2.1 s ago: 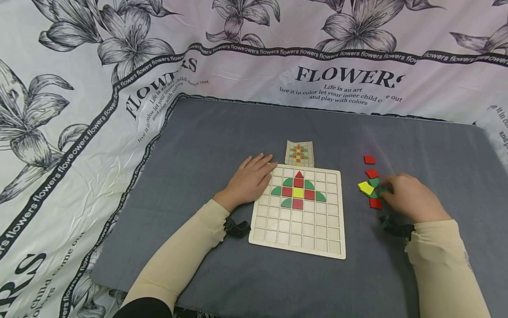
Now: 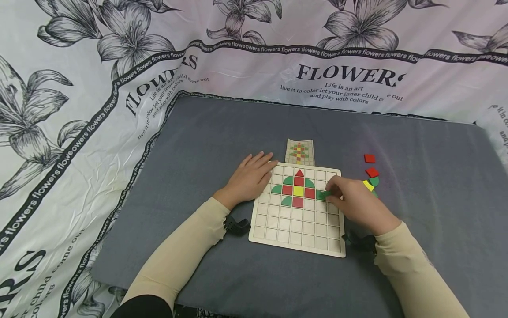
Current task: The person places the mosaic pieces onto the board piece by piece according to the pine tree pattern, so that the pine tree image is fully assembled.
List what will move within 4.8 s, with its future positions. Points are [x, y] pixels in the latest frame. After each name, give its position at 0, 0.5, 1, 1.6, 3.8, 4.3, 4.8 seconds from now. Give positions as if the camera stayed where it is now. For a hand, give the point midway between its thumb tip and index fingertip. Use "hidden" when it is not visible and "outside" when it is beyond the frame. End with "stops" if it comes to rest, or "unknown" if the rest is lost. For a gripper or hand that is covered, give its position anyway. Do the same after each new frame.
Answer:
green quarter-circle tile: [325, 194] [313, 200] [308, 203] stops
yellow square tile: [368, 185] [368, 185] [368, 185] [368, 185] [367, 187] [347, 190] [317, 202]
right hand: [329, 196] [315, 199] [309, 202] [310, 204] [366, 188] [347, 193] [318, 204]

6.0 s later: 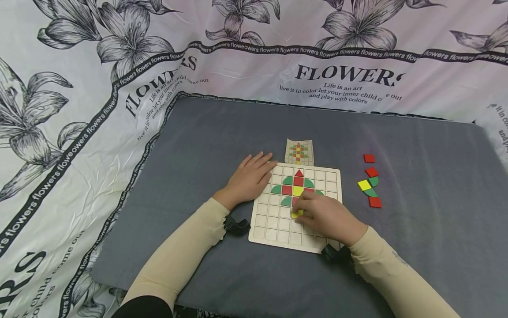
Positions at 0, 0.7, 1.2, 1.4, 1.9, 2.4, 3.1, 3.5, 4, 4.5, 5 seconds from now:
red square tile: [372, 172] [372, 172] [371, 172] [371, 172] [370, 172] [368, 170] [342, 174] [319, 184] [294, 202] [286, 211] [285, 211]
right hand: [298, 219] [318, 206] [347, 186] [360, 179] [367, 176] [368, 174] [343, 178] [321, 188] [295, 207] [289, 215] [288, 216]

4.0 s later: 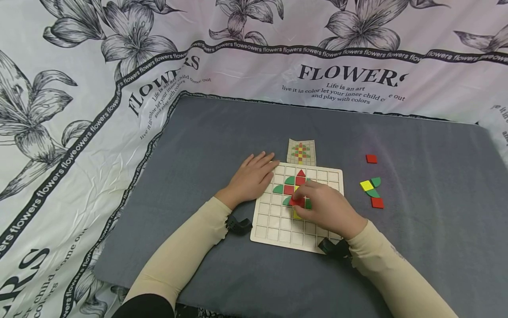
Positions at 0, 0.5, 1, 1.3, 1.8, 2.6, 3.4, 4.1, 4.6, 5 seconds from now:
red square tile: [296, 202] [288, 211] stops
red square tile: [371, 159] [371, 159] [371, 159] [371, 159] [371, 159] [369, 159] [370, 162] [339, 177] [314, 204] [313, 212]
right hand: [298, 207] [291, 215] [290, 216] [289, 217] [312, 195] [362, 161] [370, 165] [337, 181] [313, 206] [310, 216]

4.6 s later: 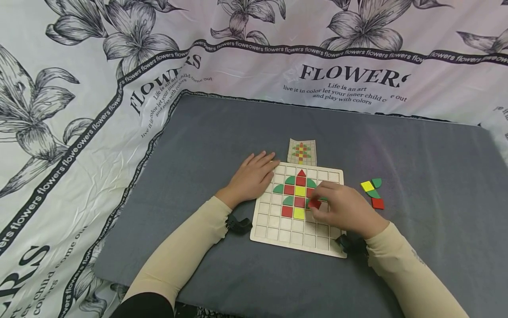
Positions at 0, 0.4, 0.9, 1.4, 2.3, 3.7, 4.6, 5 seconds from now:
red square tile: [314, 204] [313, 213] stops
green quarter-circle tile: [377, 183] [377, 183] [377, 183] [377, 183] hidden [379, 182] [340, 195] [329, 211]
right hand: [314, 206] [311, 216] [311, 219] [309, 220] [355, 183] [377, 183] [341, 196] [330, 214]

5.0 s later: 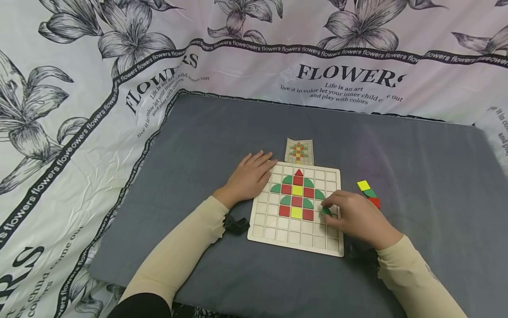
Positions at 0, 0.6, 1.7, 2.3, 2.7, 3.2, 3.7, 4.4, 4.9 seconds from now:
green quarter-circle tile: [370, 193] [370, 193] hidden [368, 192] [367, 191] [355, 190] [326, 192] [280, 200] [273, 208]
right hand: [327, 213] [320, 219] [349, 200] [372, 193] [370, 193] [355, 191] [325, 194] [287, 201] [279, 206]

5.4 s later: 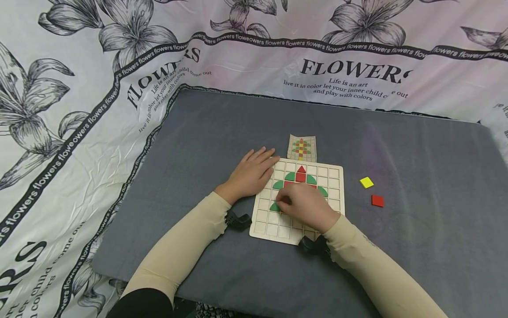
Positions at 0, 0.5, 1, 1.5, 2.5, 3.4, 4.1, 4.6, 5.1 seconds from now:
red square tile: [378, 201] [378, 201] [378, 201] [378, 201] [378, 198] [375, 199] [340, 204] [304, 220] [298, 221]
right hand: [281, 204] [282, 202] [298, 194] [328, 188] [373, 194] [372, 199] [339, 206] [305, 222] [297, 224]

